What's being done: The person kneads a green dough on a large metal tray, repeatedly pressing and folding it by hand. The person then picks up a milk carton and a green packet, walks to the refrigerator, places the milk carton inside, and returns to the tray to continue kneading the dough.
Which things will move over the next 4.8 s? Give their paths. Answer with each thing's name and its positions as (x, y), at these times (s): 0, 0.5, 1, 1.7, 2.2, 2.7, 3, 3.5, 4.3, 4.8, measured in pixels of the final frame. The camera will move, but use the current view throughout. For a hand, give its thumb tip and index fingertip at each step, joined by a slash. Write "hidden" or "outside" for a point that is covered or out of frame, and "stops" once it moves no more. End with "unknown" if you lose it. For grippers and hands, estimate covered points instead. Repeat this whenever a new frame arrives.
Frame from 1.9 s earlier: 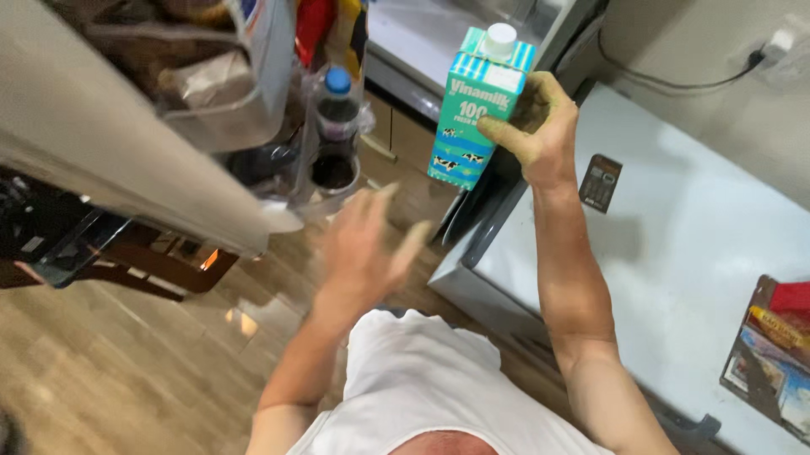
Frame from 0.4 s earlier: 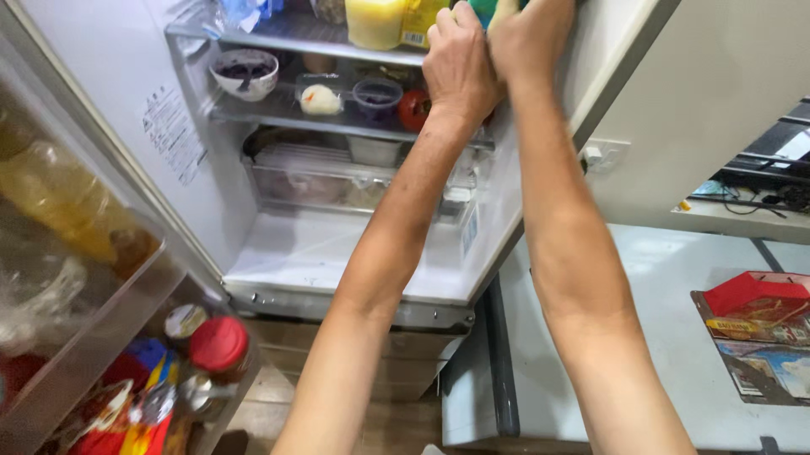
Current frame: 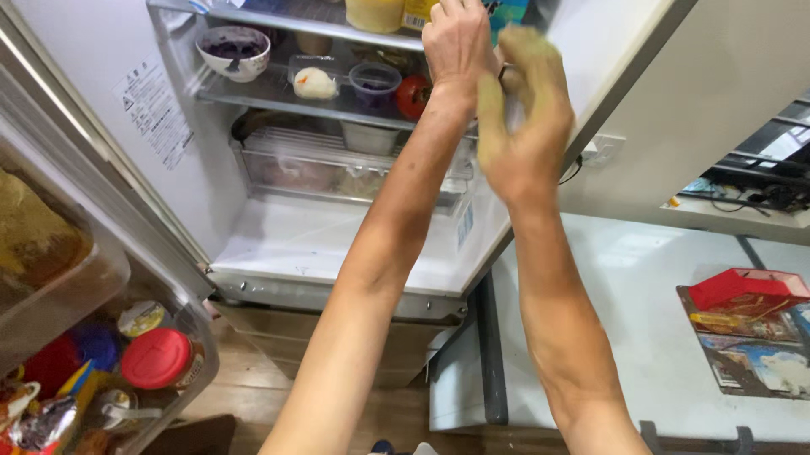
refrigerator door with shelves: (76, 322) (76, 322) (76, 322) outside outside outside outside (398, 448) (394, 324) (414, 308)
left hand: (491, 28)/(464, 14) (408, 367)/(378, 343) outside outside outside outside outside outside outside outside
right hand: (490, 81)/(506, 40) (420, 356)/(408, 343) outside outside outside outside outside outside (465, 324)/(472, 340) (450, 335)/(450, 330)

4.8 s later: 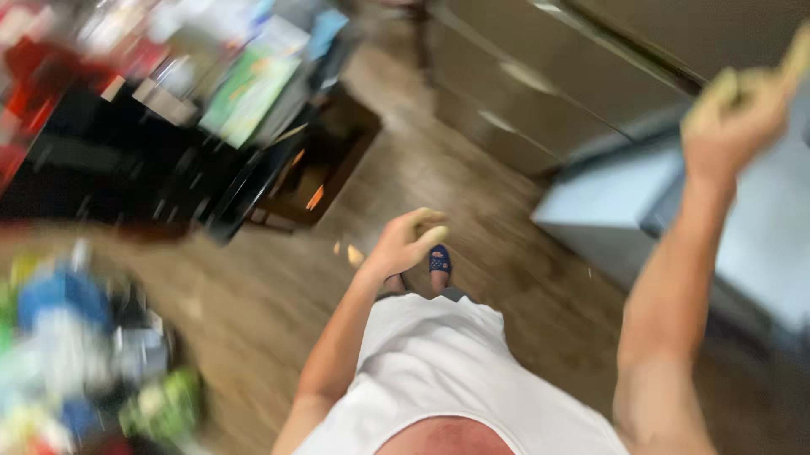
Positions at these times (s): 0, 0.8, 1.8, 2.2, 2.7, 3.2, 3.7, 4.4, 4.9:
left hand: (441, 230)/(441, 215) (172, 356)/(179, 342) outside outside outside outside outside outside outside
right hand: (726, 91)/(735, 83) (195, 321)/(186, 308) outside outside outside outside outside outside outside

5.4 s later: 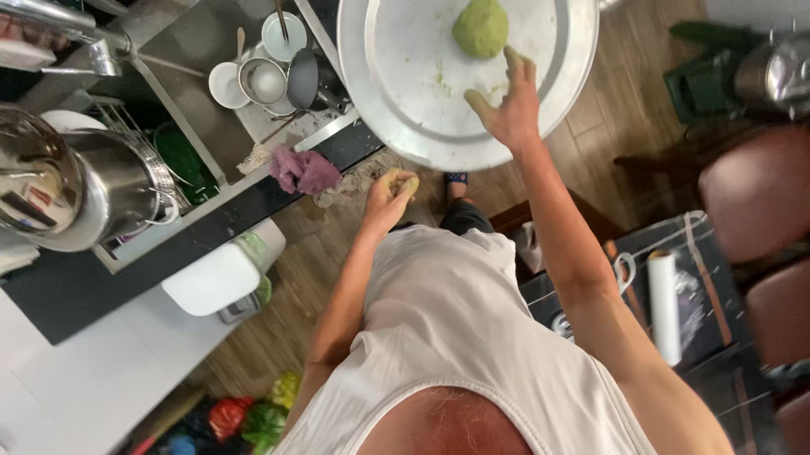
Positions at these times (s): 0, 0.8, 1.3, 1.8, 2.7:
green dough ball: (481, 28) (468, 44) (455, 50) (439, 27) (493, 31)
left hand: (415, 183)/(415, 180) (436, 140)/(434, 140) (429, 150)/(426, 150) (441, 117)/(437, 119) (443, 29)/(473, 10)
right hand: (468, 101)/(507, 50) (457, 70)/(474, 14) (446, 70)/(457, 22) (438, 52)/outside (482, 42)/(469, 4)

